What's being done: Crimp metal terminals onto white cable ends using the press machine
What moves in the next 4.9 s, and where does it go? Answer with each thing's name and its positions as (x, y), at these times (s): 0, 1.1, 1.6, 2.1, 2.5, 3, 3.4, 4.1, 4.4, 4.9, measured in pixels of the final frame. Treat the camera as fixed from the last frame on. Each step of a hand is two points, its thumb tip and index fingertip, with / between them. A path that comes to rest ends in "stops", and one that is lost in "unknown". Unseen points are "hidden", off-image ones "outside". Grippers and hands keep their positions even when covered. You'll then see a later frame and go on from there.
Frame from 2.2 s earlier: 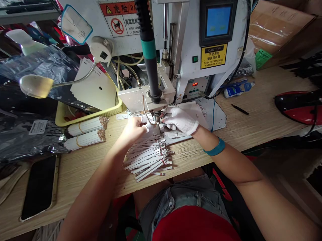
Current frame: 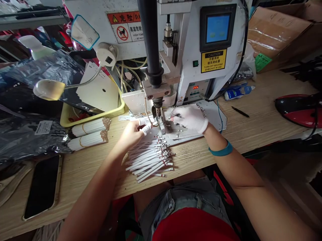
white flat cable: (150, 125) (153, 128) (153, 127) (153, 128) (151, 140) (152, 137) (154, 137) hidden hidden hidden
small metal terminal: (169, 119) (161, 122) (161, 123) (161, 122) (162, 141) (164, 136) (162, 137) hidden hidden hidden
left hand: (151, 129)/(150, 131) (153, 130)/(151, 133) (150, 131)/(149, 132) (150, 131)/(148, 132) (149, 140)/(149, 140) (152, 138)/(151, 141) (158, 139)/(156, 144) (144, 127)/(146, 129) (145, 128)/(147, 127) (145, 127)/(148, 126)
right hand: (171, 119)/(173, 120) (163, 122)/(163, 120) (162, 122)/(164, 119) (163, 123)/(164, 119) (169, 121)/(168, 121) (166, 133)/(167, 135) (163, 135)/(165, 139) (171, 116)/(170, 115) (170, 117)/(169, 117) (169, 114)/(169, 115)

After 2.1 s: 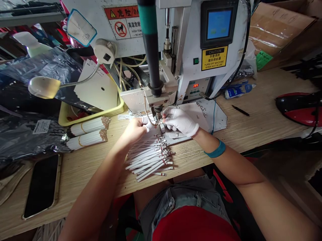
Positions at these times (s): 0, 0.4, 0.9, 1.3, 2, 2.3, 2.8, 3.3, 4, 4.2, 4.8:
white flat cable: (152, 127) (150, 139) (152, 136) (154, 136) hidden hidden hidden hidden hidden hidden hidden
white flat cable: hidden hidden hidden hidden hidden (147, 120) (148, 122) (149, 123) (152, 126) stops
small metal terminal: (161, 121) (162, 140) (163, 135) (161, 136) hidden hidden hidden hidden hidden hidden hidden
small metal terminal: hidden hidden hidden hidden hidden hidden (167, 112) (163, 117) (161, 121) stops
left hand: (150, 130)/(148, 131) (149, 140)/(148, 139) (151, 137)/(151, 140) (158, 138)/(155, 143) (144, 126)/(145, 128) (144, 127)/(147, 126) (144, 126)/(147, 125) (146, 127)/(148, 129) (150, 130)/(149, 131) stops
right hand: (162, 122)/(164, 117) (169, 120)/(168, 120) (166, 132)/(166, 134) (163, 134)/(165, 138) (171, 115)/(169, 114) (170, 116)/(168, 116) (169, 113)/(168, 114) (166, 118)/(165, 116) (163, 122)/(164, 119) stops

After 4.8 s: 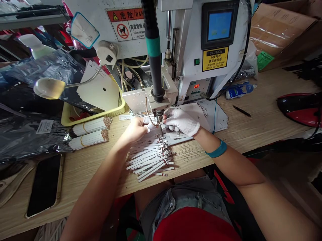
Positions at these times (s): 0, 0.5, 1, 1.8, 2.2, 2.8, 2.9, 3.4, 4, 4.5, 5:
white flat cable: (153, 127) (151, 136) hidden hidden hidden hidden hidden hidden hidden hidden hidden
white flat cable: hidden hidden (149, 120) (150, 123) (153, 127) (153, 126) (153, 127) (153, 127) hidden hidden hidden
small metal terminal: (162, 121) (162, 139) hidden hidden hidden hidden hidden hidden hidden hidden hidden
left hand: (151, 130)/(150, 130) (150, 135)/(150, 134) (146, 127)/(150, 128) (148, 126)/(150, 126) (153, 130)/(150, 131) (150, 131)/(151, 130) (149, 132)/(150, 130) (149, 131)/(151, 130) (146, 125)/(148, 126) (147, 124)/(150, 125) (150, 126)/(151, 128)
right hand: (164, 123)/(165, 118) (179, 114)/(177, 115) (176, 115)/(175, 116) (164, 122)/(165, 120) (164, 122)/(164, 119) (164, 122)/(164, 118) (164, 122)/(164, 118) (163, 122)/(164, 118) (170, 123)/(170, 125) (170, 123)/(170, 125) (171, 114)/(169, 116)

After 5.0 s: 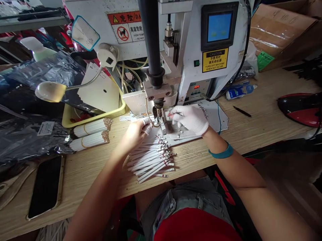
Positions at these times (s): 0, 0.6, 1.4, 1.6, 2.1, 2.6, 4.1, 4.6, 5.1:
white flat cable: (150, 125) (153, 128) (154, 127) (154, 127) (152, 133) hidden hidden hidden hidden
white flat cable: hidden hidden hidden hidden hidden (147, 120) (150, 124) (152, 128) (153, 128)
left hand: (150, 127)/(151, 130) (155, 131)/(153, 132) (150, 132)/(150, 132) (150, 132)/(148, 132) (153, 135)/(152, 136) (147, 126)/(148, 126) (151, 125)/(150, 131) (153, 130)/(150, 133) (154, 131)/(150, 133)
right hand: (171, 115)/(169, 117) (165, 124)/(164, 122) (165, 124)/(165, 120) (165, 124)/(165, 119) (173, 116)/(171, 113) (173, 116)/(172, 118) (168, 119)/(166, 118) (165, 123)/(164, 121) (165, 124)/(164, 121)

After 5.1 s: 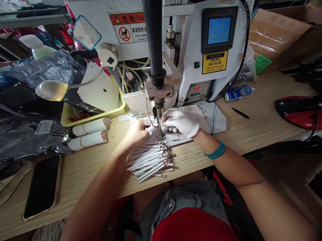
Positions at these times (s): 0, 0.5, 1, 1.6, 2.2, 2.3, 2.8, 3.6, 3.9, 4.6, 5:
white flat cable: hidden hidden hidden hidden (147, 122) (148, 123) (151, 127) stops
right hand: (165, 125)/(164, 121) (164, 124)/(165, 121) (164, 124)/(165, 120) (171, 115)/(170, 113) (173, 113)/(171, 113) (172, 113)/(170, 113) (165, 123)/(164, 122) stops

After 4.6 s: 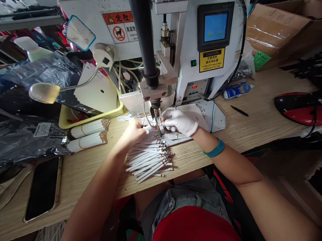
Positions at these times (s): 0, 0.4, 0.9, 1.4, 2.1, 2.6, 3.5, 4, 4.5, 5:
white flat cable: (150, 127) (151, 127) (151, 127) (151, 127) (148, 134) hidden hidden hidden hidden hidden
white flat cable: hidden hidden hidden hidden hidden (149, 126) (151, 127) (151, 128) (151, 128) (151, 136)
right hand: (162, 124)/(163, 121) (162, 124)/(164, 121) (162, 124)/(164, 120) (163, 124)/(163, 119) (176, 115)/(174, 114) (168, 115)/(167, 114) (161, 124)/(163, 121) (162, 124)/(163, 120) (161, 124)/(163, 121) (184, 117)/(182, 119)

